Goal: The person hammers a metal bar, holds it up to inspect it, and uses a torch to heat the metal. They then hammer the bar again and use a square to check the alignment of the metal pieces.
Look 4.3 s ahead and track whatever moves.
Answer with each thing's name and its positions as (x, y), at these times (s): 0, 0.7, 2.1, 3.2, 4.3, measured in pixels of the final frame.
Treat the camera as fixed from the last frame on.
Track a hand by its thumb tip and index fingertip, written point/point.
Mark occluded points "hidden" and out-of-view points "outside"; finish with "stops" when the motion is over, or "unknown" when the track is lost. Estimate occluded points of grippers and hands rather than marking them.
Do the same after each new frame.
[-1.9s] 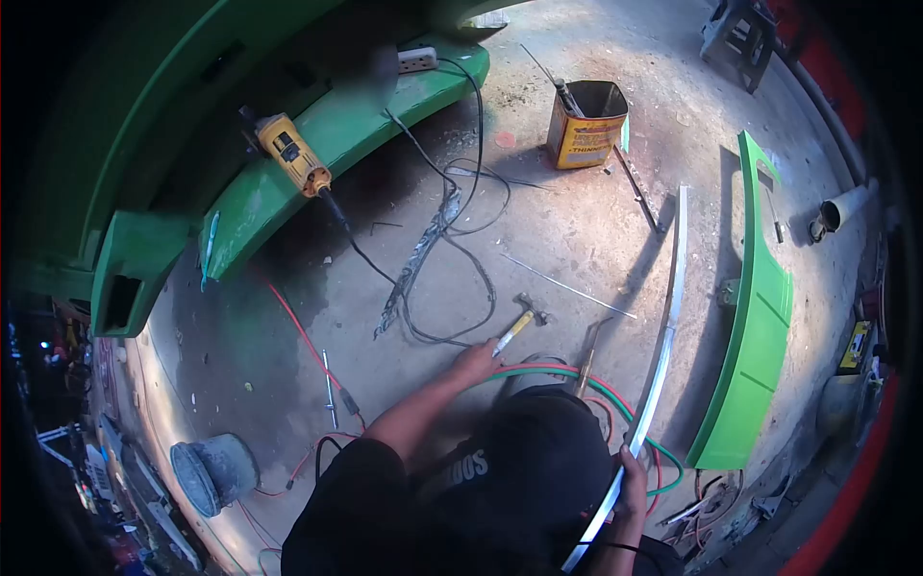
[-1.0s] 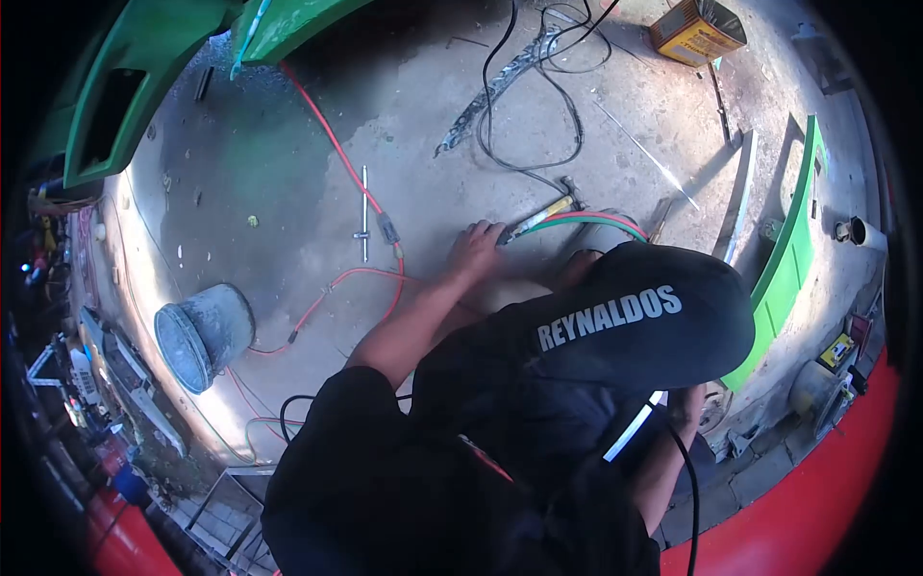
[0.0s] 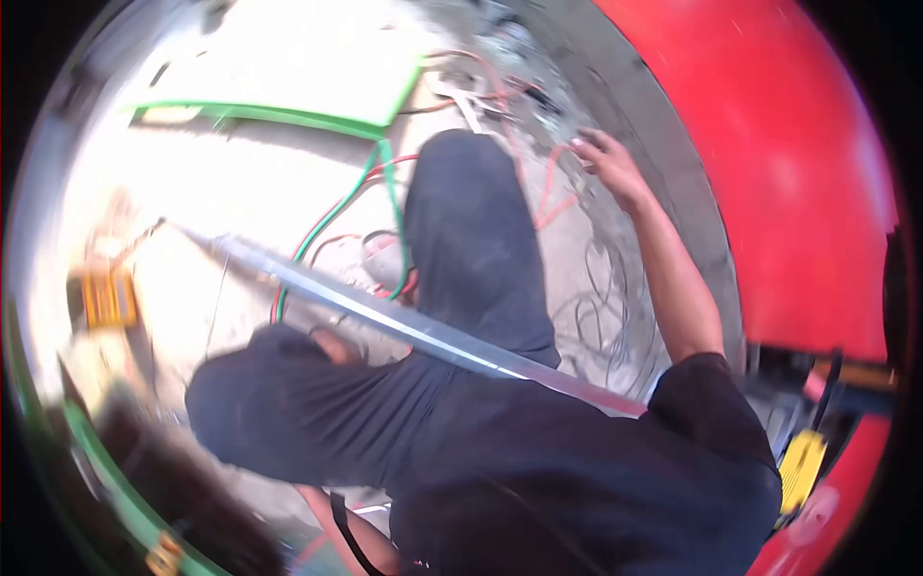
yellow-handled hammer: hidden hidden hidden (291, 390) (206, 294)
dark steel dolly block: hidden (584, 384) (690, 212) (236, 190) (217, 204)
left hand: (289, 426)/(288, 415) (324, 89)/(309, 83) (232, 377)/(230, 369) (282, 378)/(282, 388) (207, 272)/(214, 270)
right hand: (574, 141)/(577, 133) (660, 370)/(654, 376) (695, 224)/(656, 180) (228, 170)/(234, 178) (210, 193)/(221, 195)

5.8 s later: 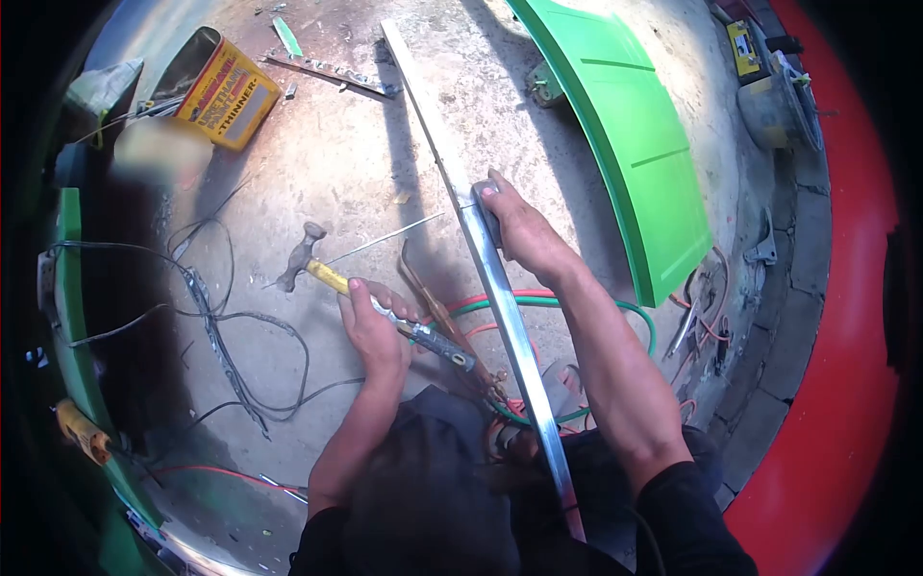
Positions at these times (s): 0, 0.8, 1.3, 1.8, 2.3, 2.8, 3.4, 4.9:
long rectangular metal bar: (493, 281) (493, 281) (493, 281) (493, 281) (509, 266) (506, 268) (506, 265) (476, 260)
yellow-handled hammer: (358, 294) (446, 291) (386, 282) (437, 279) (441, 257) (410, 245) (430, 253) (396, 260)
dark steel dolly block: (487, 212) (496, 208) (497, 223) (491, 226) (526, 220) (520, 218) (514, 216) (488, 216)
left hand: (363, 275)/(379, 286) (468, 295)/(466, 304) (389, 273)/(398, 286) (453, 281)/(449, 293) (450, 267)/(435, 262) (415, 260)/(402, 241) (431, 262)/(421, 241) (406, 265)/(394, 263)
right hand: (487, 191)/(497, 179) (492, 192)/(507, 183) (498, 194)/(504, 180) (487, 197)/(487, 188) (516, 196)/(485, 210) (516, 209)/(475, 211) (522, 208)/(482, 216) (498, 202)/(467, 206)

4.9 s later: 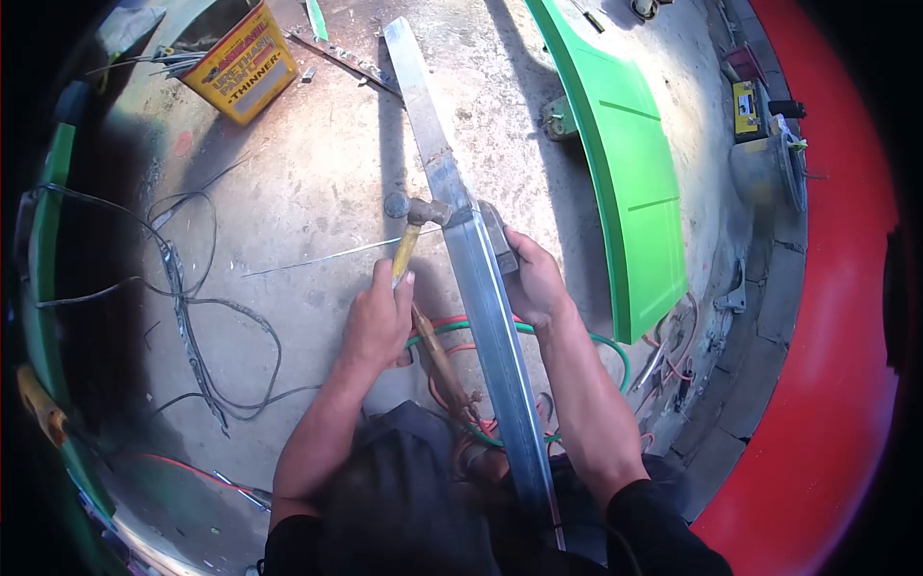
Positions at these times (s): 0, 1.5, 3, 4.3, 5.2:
long rectangular metal bar: (479, 281) (479, 279) (458, 282) (460, 298) (604, 412)
yellow-handled hammer: (398, 269) (314, 299) (295, 246) (303, 355) (331, 493)
dark steel dolly block: (496, 239) (507, 265) (468, 230) (565, 288) hidden
left hand: (409, 277)/(395, 273) (328, 301)/(323, 301) (327, 263)/(316, 228) (337, 349)/(323, 325) (551, 360)/(601, 369)
right hand: (509, 227)/(476, 226) (533, 251)/(504, 246) (482, 223)/(445, 225) (584, 528)/(567, 504) outside

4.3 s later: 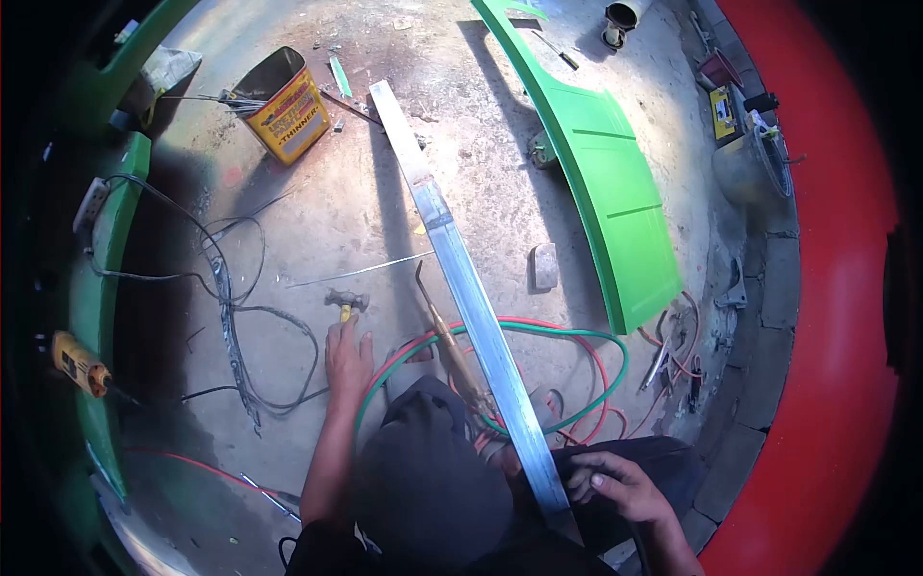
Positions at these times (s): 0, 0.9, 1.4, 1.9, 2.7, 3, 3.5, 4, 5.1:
long rectangular metal bar: (469, 295) (590, 363) (652, 431) (546, 285) (541, 291) (519, 309) (525, 334) (535, 359) (490, 282)
yellow-handled hammer: (345, 323) (360, 407) hidden hidden hidden hidden hidden hidden hidden
left hand: (369, 338)/(357, 320) (515, 280)/(558, 293) (514, 287)/(568, 287) (515, 150)/(527, 119) (537, 202)/(521, 122) (564, 212)/(577, 225) (515, 222)/(601, 228) (599, 301)/(712, 265) (585, 297)/(692, 241)
right hand: (588, 478)/(571, 460) outside unknown

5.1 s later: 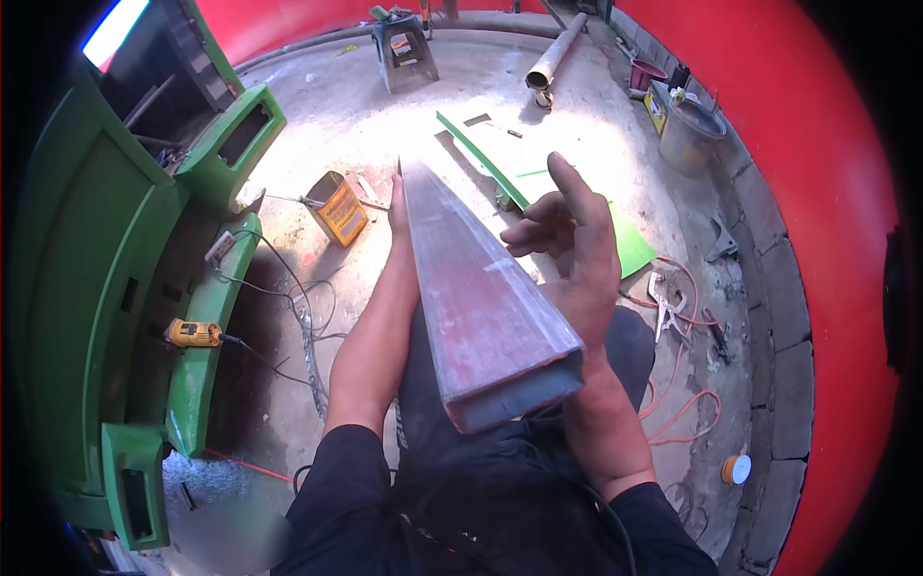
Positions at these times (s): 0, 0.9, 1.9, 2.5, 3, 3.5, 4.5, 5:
long rectangular metal bar: (450, 248) (447, 239) (480, 218) (480, 218) (465, 227) (501, 212) (482, 216) (473, 228)
left hand: (400, 172)/(450, 157) (398, 173)/(448, 156) (378, 174)/(442, 164) (381, 173)/(443, 162) (383, 174)/(434, 160) (436, 181)/(452, 176) stops

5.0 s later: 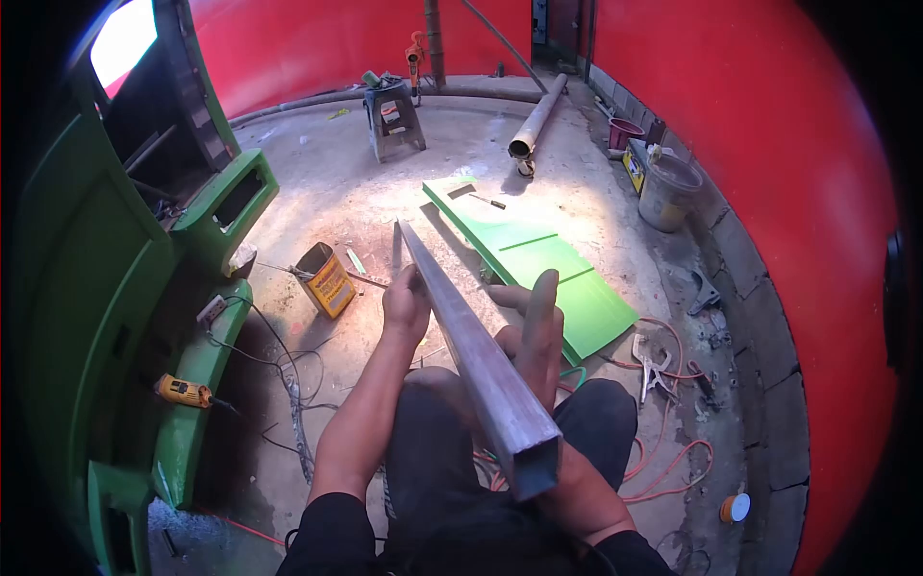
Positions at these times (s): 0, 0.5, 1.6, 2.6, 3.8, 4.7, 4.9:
long rectangular metal bar: (454, 317) (456, 318) (455, 314) (461, 304) (520, 284) (549, 404) (557, 403)
left hand: (415, 263)/(433, 256) (414, 265)/(434, 257) (416, 260)/(435, 253) (414, 263)/(434, 259) (481, 302)/(482, 290) (432, 340)/(431, 335) (428, 336)/(426, 330)
right hand: (418, 382)/(558, 269) (420, 387)/(563, 273) (416, 380)/(551, 263) (430, 370)/(557, 267) (655, 335)/(661, 314) (658, 503)/(647, 503) (664, 492)/(652, 492)

